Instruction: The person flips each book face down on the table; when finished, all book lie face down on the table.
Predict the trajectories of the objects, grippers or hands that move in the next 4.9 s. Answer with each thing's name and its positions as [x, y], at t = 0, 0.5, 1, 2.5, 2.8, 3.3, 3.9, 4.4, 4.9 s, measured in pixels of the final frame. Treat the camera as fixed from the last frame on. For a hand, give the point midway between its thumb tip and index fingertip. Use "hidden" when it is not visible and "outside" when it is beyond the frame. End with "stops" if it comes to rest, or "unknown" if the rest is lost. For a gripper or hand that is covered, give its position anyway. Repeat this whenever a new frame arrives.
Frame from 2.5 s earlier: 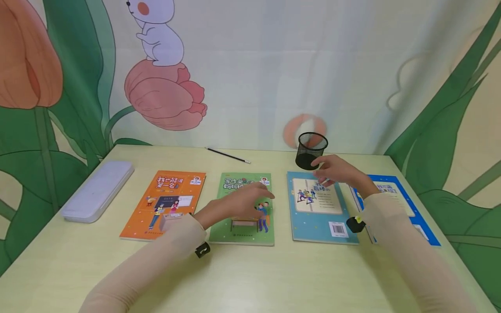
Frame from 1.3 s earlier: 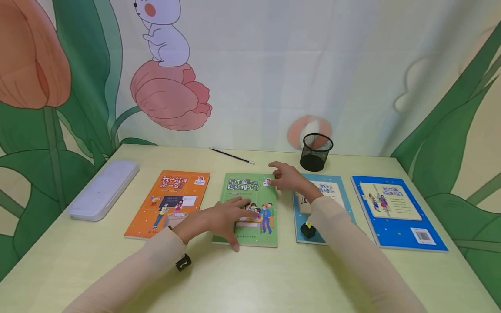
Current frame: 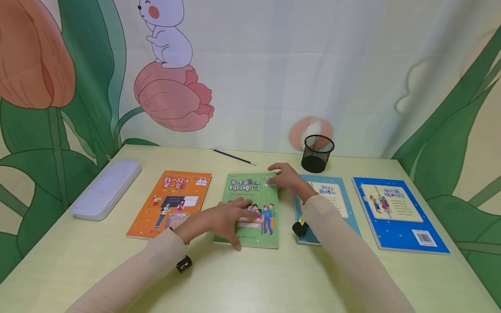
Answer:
green book: [247, 208] [248, 207] [249, 202] [267, 175] [270, 173] [268, 172] [266, 168] [264, 158] [266, 156]
left hand: [251, 225] [251, 225] [253, 221] [267, 196] [263, 189] [260, 181] [255, 173] [251, 164] [250, 162]
right hand: [266, 173] [266, 175] [268, 170] [282, 147] [283, 147] [283, 143] [288, 131] [291, 138] [289, 144]

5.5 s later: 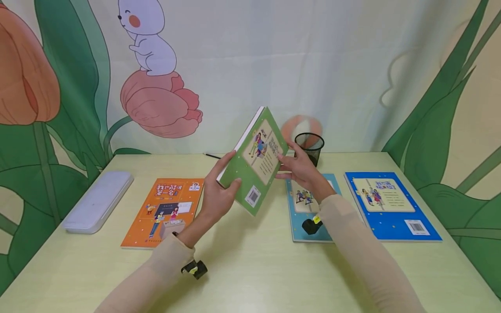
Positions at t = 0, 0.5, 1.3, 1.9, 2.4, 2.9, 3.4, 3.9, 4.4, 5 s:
green book: [255, 160] [256, 163] [257, 171] [254, 184] [248, 196] [244, 201] [245, 203] stops
left hand: [239, 165] [241, 164] [238, 170] [236, 192] [232, 203] [232, 208] [234, 207] stops
right hand: [280, 147] [281, 149] [284, 153] [279, 157] [271, 165] [267, 172] [266, 174] stops

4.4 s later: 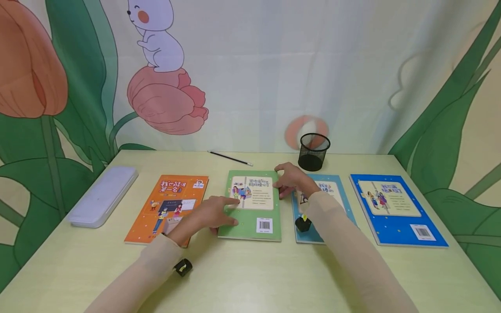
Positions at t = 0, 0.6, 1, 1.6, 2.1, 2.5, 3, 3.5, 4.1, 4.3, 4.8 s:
left hand: [240, 208] [240, 209] [237, 208] [210, 197] [196, 206] [189, 214] [188, 217] stops
right hand: [272, 176] [272, 176] [273, 176] [264, 161] [239, 163] [227, 165] [212, 170] [201, 173] [200, 175] [199, 176] [196, 178]

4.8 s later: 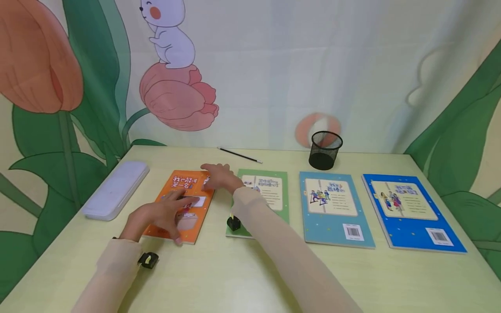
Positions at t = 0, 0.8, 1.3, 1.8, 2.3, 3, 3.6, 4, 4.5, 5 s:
orange book: [179, 203] [179, 203] [180, 201] [181, 199] [191, 188] [199, 169] [200, 160] [202, 158] [204, 153] [208, 146]
left hand: [197, 214] [198, 213] [198, 212] [198, 208] [206, 203] [217, 188] [208, 178] [207, 176] [202, 170] [199, 163]
right hand: [206, 175] [211, 172] [211, 173] [213, 168] [222, 159] [231, 143] [232, 136] [233, 134] [232, 130] [235, 122]

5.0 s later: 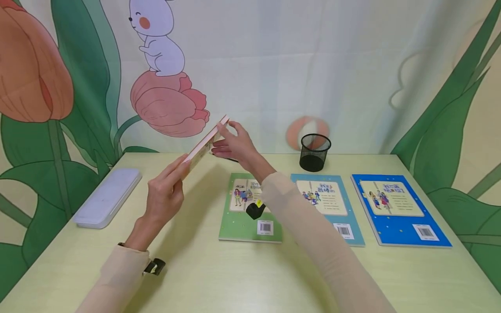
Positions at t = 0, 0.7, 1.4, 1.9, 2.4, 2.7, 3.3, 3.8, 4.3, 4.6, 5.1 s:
orange book: [199, 150] [200, 146] [200, 148] [199, 152] [198, 157] [197, 163] [198, 169] [197, 174] [195, 176] [192, 180] [186, 190]
left hand: [190, 167] [184, 158] [178, 155] [175, 155] [176, 155] [180, 162] [183, 169] [187, 179] [185, 181] [182, 186] [179, 195]
right hand: [226, 126] [227, 132] [232, 136] [232, 140] [232, 144] [232, 147] [232, 149] [232, 149] [230, 152] [227, 157] [220, 165]

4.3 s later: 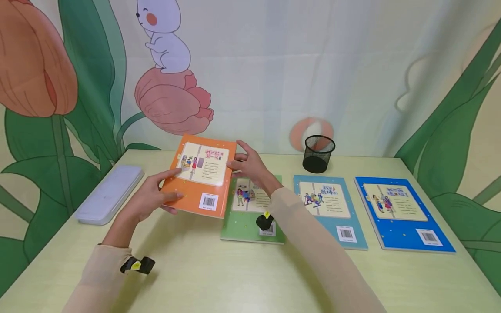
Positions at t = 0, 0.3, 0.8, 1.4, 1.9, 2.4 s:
orange book: [198, 175] [195, 179] [189, 189] [184, 196] [182, 199] hidden
left hand: [189, 180] [185, 184] [182, 194] [179, 202] [177, 205] unknown
right hand: [234, 151] [230, 156] [224, 164] [220, 171] [218, 175] unknown

